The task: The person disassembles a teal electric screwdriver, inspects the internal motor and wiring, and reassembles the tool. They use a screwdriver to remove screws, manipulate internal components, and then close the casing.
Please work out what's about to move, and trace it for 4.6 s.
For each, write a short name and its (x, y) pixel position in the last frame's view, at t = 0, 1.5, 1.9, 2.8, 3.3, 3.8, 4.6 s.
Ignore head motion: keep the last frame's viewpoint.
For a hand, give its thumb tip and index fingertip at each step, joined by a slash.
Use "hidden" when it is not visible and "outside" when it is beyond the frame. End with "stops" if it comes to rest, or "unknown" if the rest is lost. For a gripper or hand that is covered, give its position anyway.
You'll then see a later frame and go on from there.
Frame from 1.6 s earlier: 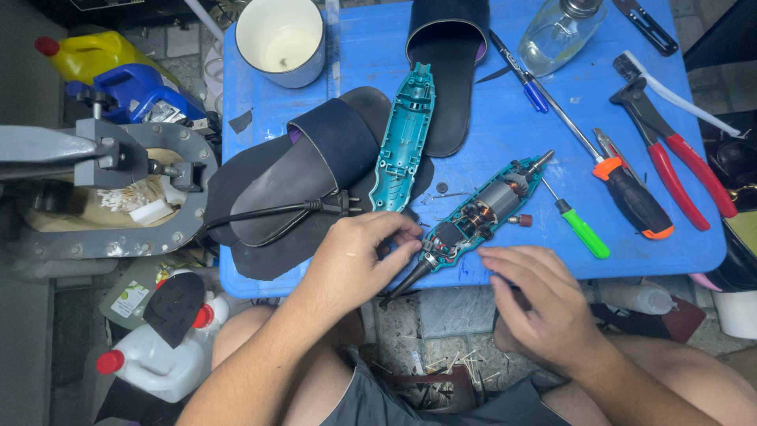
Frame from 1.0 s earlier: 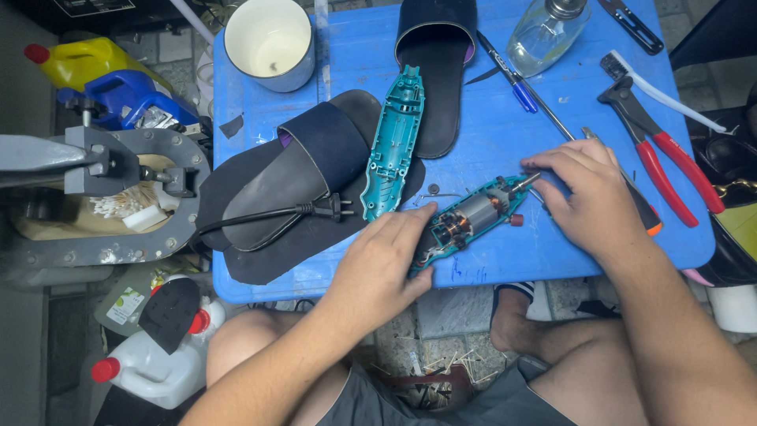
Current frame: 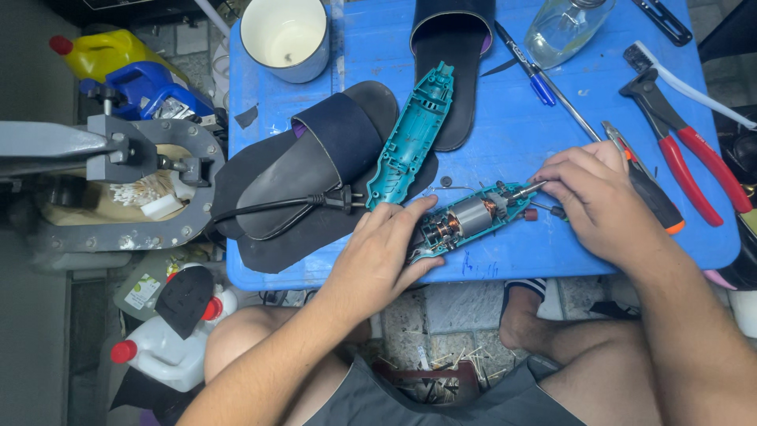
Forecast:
teal rotary tool body with exposed motor: (467, 221) (459, 254) (459, 253) (459, 247) (436, 238) (421, 246) (520, 206)
empty teal casing half: (412, 137) (412, 137) (412, 137) (412, 137) (412, 137) (385, 160) (408, 132)
left hand: (439, 266)/(430, 196) (419, 294)/(400, 231) (419, 292)/(400, 233) (409, 282)/(400, 234) (400, 278)/(384, 224) (392, 290)/(373, 237) (504, 263)/(471, 218)
right hand: (547, 191)/(541, 179) (572, 249)/(570, 240) (567, 246)/(564, 241) (552, 227)/(549, 221) (535, 201)/(536, 176) (393, 155)/(340, 117) (554, 219)/(514, 206)

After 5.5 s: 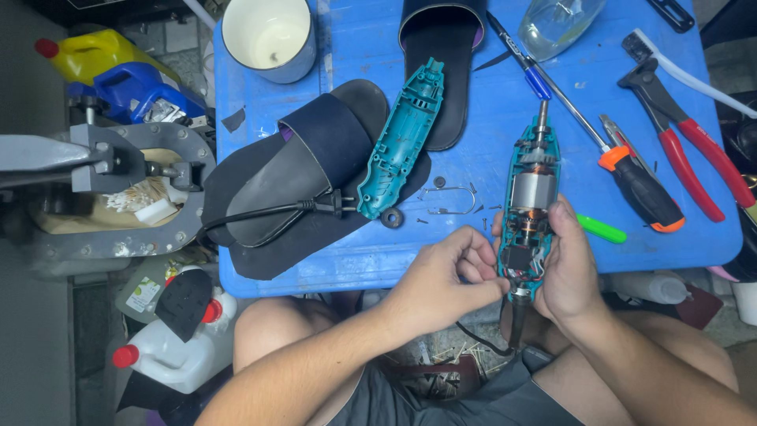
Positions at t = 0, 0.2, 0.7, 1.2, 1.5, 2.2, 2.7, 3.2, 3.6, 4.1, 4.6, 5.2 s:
teal rotary tool body with exposed motor: (530, 207) (534, 210) (568, 224) (558, 235) (551, 233) (619, 210) (611, 218) (583, 228) (552, 237) (545, 244) (541, 248) (536, 248)
left hand: (506, 289)/(490, 266) (464, 238)/(453, 227) (426, 200)/(439, 167) (494, 255)/(474, 232) (470, 240)/(453, 227) (422, 208)/(425, 189) (442, 224)/(451, 216) (472, 229)/(483, 209) (518, 274)/(527, 260) (521, 278)/(527, 266) (513, 277)/(516, 267) (510, 276)/(508, 268)
right hand: (564, 202)/(518, 206) (573, 197)/(511, 218) (631, 207)/(547, 212) (633, 207)/(514, 214) (634, 209)/(511, 215) (717, 194)/(581, 197) (705, 202)/(570, 200) (670, 206)/(539, 204) (627, 223)/(520, 215) (607, 246)/(531, 224) (587, 251)/(528, 223) (583, 255)/(527, 221)

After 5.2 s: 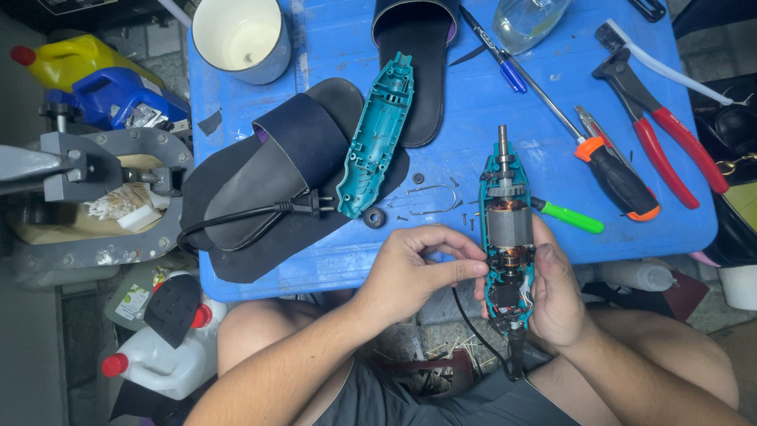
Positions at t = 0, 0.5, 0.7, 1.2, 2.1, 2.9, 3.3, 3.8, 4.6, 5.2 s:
left hand: (480, 268)/(479, 260) (477, 268)/(479, 258) (471, 263)/(476, 254) (473, 262)/(476, 259) (470, 265)/(474, 248) (460, 262)/(464, 245) (469, 261)/(472, 250) (473, 269)/(477, 254) (472, 265)/(465, 250) (464, 284)/(478, 269)
right hand: (552, 244)/(499, 212) (556, 240)/(500, 212) (558, 240)/(502, 214) (549, 246)/(501, 209) (533, 244)/(492, 215) (542, 243)/(493, 213) (553, 240)/(501, 213) (552, 242)/(501, 211) (542, 249)/(498, 214) (553, 232)/(491, 217)

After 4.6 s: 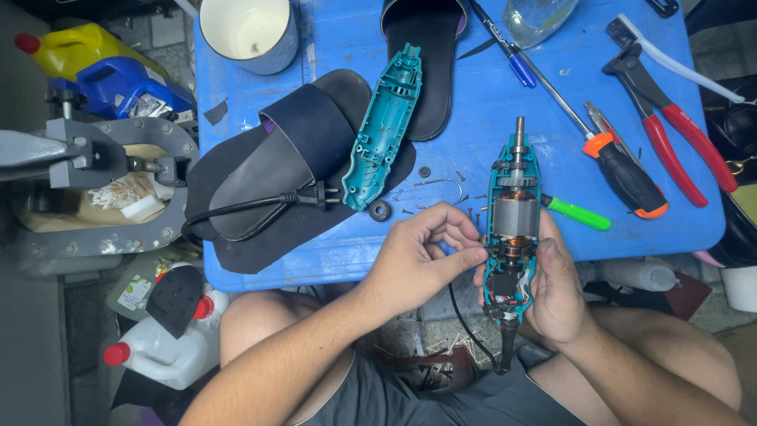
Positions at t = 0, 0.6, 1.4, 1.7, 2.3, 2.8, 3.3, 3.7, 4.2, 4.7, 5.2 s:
teal rotary tool body with exposed motor: (515, 231) (511, 234) (505, 241) (501, 241) (496, 238) (496, 244) (500, 240) stops
left hand: (482, 256)/(475, 240) (474, 274)/(490, 258) (483, 281)/(490, 272) (473, 280)/(486, 271) (460, 279)/(472, 269) (469, 272)/(483, 258) (473, 269)/(475, 249) (480, 270)/(469, 256) (477, 267)/(453, 248) (478, 265)/(452, 247) (479, 273)/(457, 263)
right hand: (555, 240)/(508, 206) (565, 224)/(500, 209) (554, 222)/(490, 217) (547, 224)/(487, 215) (538, 226)/(483, 215) (538, 229)/(478, 221) (543, 223)/(477, 218) (553, 227)/(496, 216) (557, 228)/(495, 209) (562, 228)/(497, 208) (552, 232)/(496, 208)

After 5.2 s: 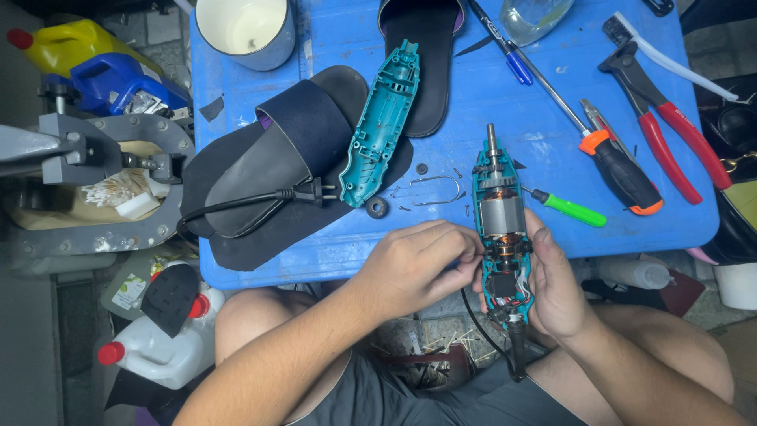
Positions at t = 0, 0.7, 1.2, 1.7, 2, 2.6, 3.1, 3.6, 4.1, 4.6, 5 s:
teal rotary tool body with exposed motor: (502, 233) (492, 234) (528, 219) (515, 222) (518, 224) (499, 230) stops
empty teal casing half: (380, 124) (380, 124) (384, 108) (386, 108) (385, 109) (375, 127) stops
left hand: (477, 268)/(456, 258) (469, 257)/(465, 240) (384, 181)/(386, 166) (389, 198)/(381, 191) (395, 191)/(388, 184) (467, 262)/(473, 249) (468, 267)/(474, 252) (463, 267)/(475, 254) (461, 265)/(475, 251) (464, 258)/(464, 243) (467, 259)/(464, 244)
right hand: (549, 228)/(494, 204) (548, 232)/(482, 210) (574, 207)/(493, 199) (568, 212)/(486, 202) (571, 214)/(489, 204) (547, 224)/(486, 213) (544, 225)/(483, 214) (543, 224)/(484, 212) (538, 227)/(480, 213) (505, 244)/(477, 217) (485, 252)/(477, 226)

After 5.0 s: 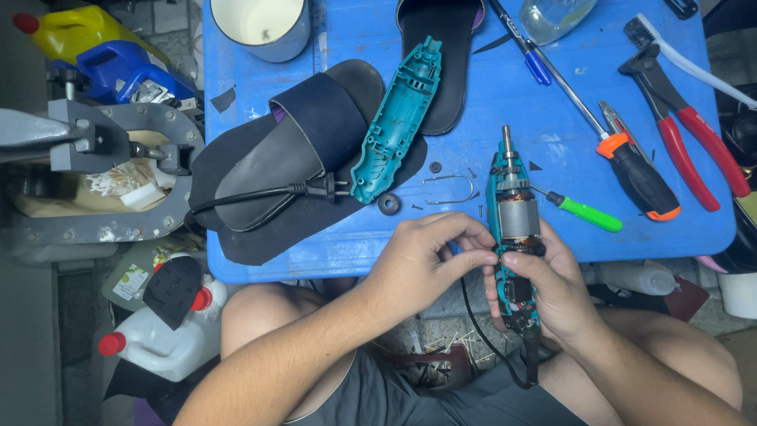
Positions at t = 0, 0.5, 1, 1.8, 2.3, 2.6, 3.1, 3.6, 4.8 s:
teal rotary tool body with exposed motor: (516, 233) (518, 226) (540, 227) (538, 222) (535, 220) (535, 222) (540, 223) (544, 221) (538, 225)
small black round cap: (435, 167) (435, 167) (463, 192) (518, 242) (517, 245) (513, 243) (516, 246) (513, 246) (510, 248)
left hand: (492, 261)/(488, 245) (497, 253)/(493, 243) (444, 192)/(444, 181) (510, 257)/(512, 232) (515, 262)/(513, 235) (508, 254)/(511, 232) (511, 259)/(510, 236) (508, 257)/(509, 235) (505, 254)/(504, 240)
right hand: (507, 254)/(497, 227) (511, 249)/(494, 217) (539, 246)/(508, 213) (532, 237)/(506, 205) (537, 233)/(515, 214) (553, 231)/(522, 212) (548, 234)/(530, 206) (520, 245)/(533, 206) (553, 247)/(533, 206)

